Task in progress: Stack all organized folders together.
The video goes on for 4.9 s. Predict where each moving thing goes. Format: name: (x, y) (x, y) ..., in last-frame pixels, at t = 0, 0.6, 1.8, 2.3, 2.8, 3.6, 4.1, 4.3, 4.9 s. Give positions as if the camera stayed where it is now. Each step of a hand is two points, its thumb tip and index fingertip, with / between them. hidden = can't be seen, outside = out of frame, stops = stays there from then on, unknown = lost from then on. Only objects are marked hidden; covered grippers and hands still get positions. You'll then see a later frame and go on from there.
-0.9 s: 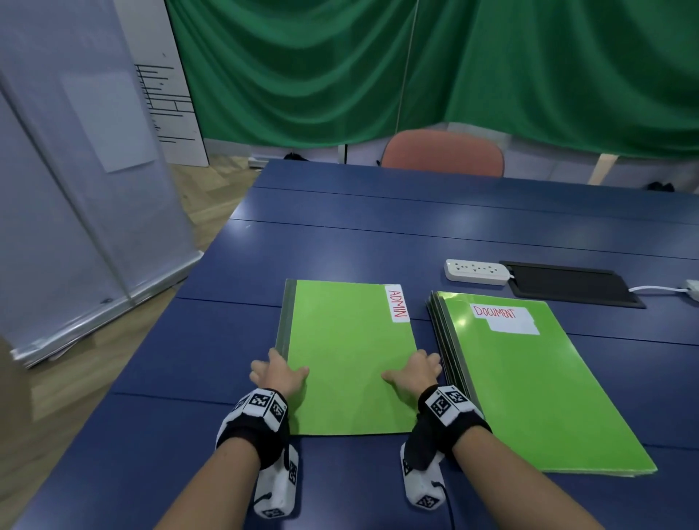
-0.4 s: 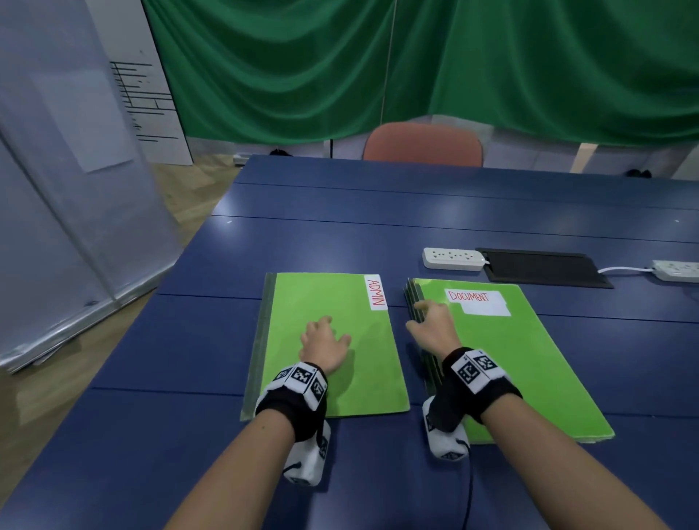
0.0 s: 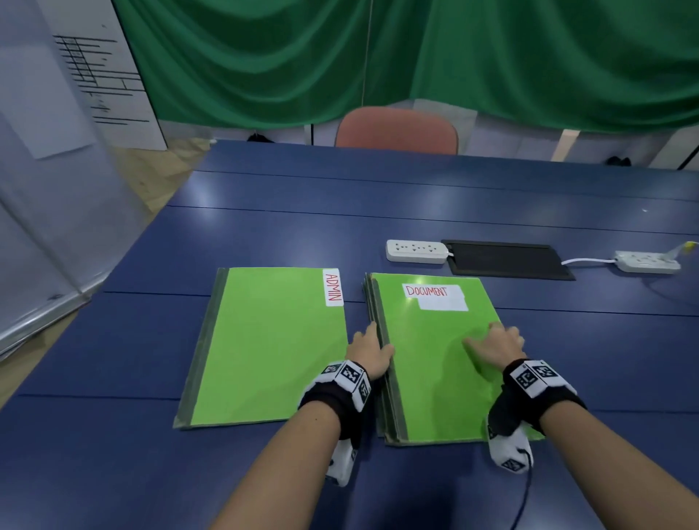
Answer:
stack of green folders labeled DOCUMENT: (439, 352) (442, 361) (274, 270) (274, 259) (278, 331) (289, 261) (282, 283) stops
left hand: (390, 343)/(368, 323) (414, 341)/(383, 355) (225, 278)/(200, 253) (235, 273)/(209, 258) (236, 328)/(196, 327) (239, 276)/(216, 264) (224, 207)/(191, 179) (207, 175)/(185, 151) (186, 203)/(192, 183)
right hand: (465, 341)/(492, 333) (466, 339)/(495, 362) (327, 272)/(364, 255) (309, 285)/(344, 268) (309, 332)/(353, 323) (332, 273)/(356, 271) (332, 242)/(369, 214) (366, 170)/(374, 167) (372, 172)/(375, 184)

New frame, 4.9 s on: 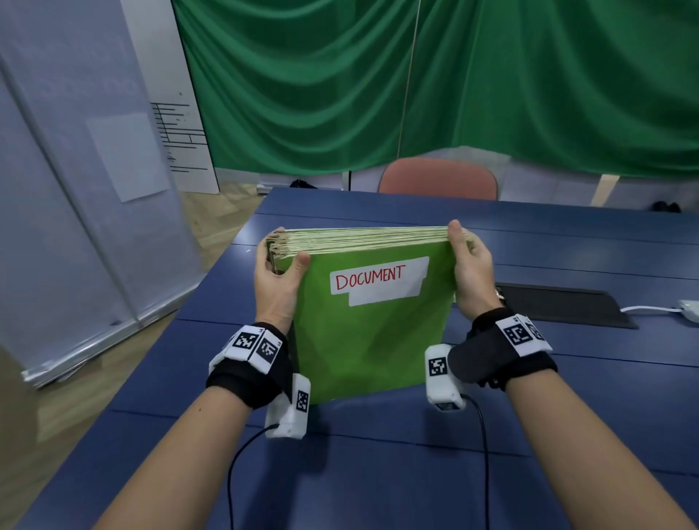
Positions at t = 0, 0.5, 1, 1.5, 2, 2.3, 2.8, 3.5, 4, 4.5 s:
stack of green folders labeled DOCUMENT: (371, 319) (368, 312) (355, 295) (354, 311) (353, 313) (356, 330) (355, 353) stops
left hand: (305, 246)/(293, 228) (326, 329)/(302, 311) (327, 312)/(297, 316) (322, 308)/(289, 314) (314, 333)/(296, 315) (311, 352)/(300, 333) (306, 373)/(294, 359) (320, 405)/(277, 351) (304, 425)/(288, 372) (303, 428)/(287, 377)
right hand: (446, 220)/(444, 230) (393, 340)/(412, 315) (384, 331)/(402, 317) (373, 323)/(397, 337) (396, 335)/(405, 343) (400, 353)/(413, 357) (408, 378)/(429, 383) (401, 425)/(411, 384) (400, 440)/(420, 395) (398, 450)/(412, 409)

